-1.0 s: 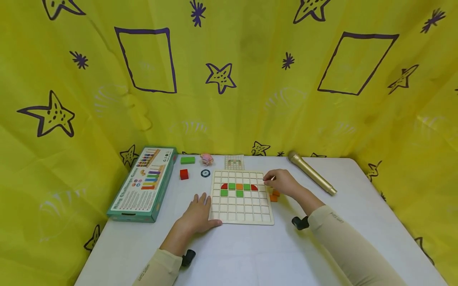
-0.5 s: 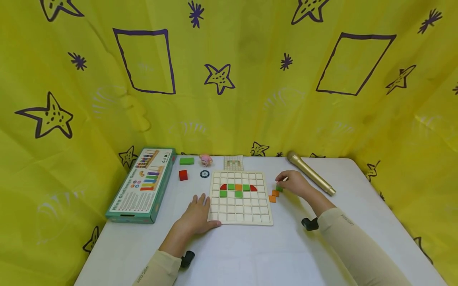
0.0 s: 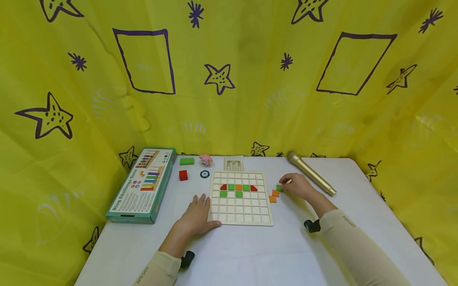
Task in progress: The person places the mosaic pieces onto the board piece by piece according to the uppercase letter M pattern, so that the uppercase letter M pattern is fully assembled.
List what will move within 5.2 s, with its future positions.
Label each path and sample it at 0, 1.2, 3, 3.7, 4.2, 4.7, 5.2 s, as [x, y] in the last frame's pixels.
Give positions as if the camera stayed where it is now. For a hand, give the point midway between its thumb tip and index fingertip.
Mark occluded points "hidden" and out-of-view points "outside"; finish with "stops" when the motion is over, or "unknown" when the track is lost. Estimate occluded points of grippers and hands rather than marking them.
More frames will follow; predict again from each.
green square mosaic tile: [279, 188] [279, 188] [261, 190] [255, 193] stops
right hand: [283, 185] [282, 189] [265, 189] [260, 192] stops

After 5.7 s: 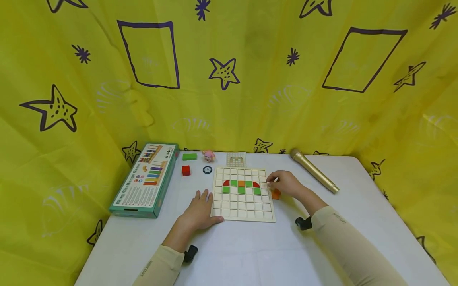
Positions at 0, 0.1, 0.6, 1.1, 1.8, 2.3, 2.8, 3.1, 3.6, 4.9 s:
orange square mosaic tile: [277, 191] [277, 191] [277, 191] [277, 191] [277, 190] [277, 189] [272, 186] [263, 186] [251, 188] [226, 195]
right hand: [271, 184] [273, 184] [279, 185] [281, 190] [282, 191] [281, 188] [276, 184] [268, 185] [256, 188] [231, 194]

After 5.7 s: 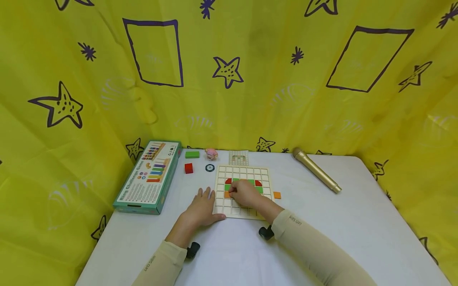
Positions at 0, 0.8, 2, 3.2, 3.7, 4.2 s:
right hand: [232, 196] [236, 196] [276, 191] [281, 197] [282, 193] [275, 190]

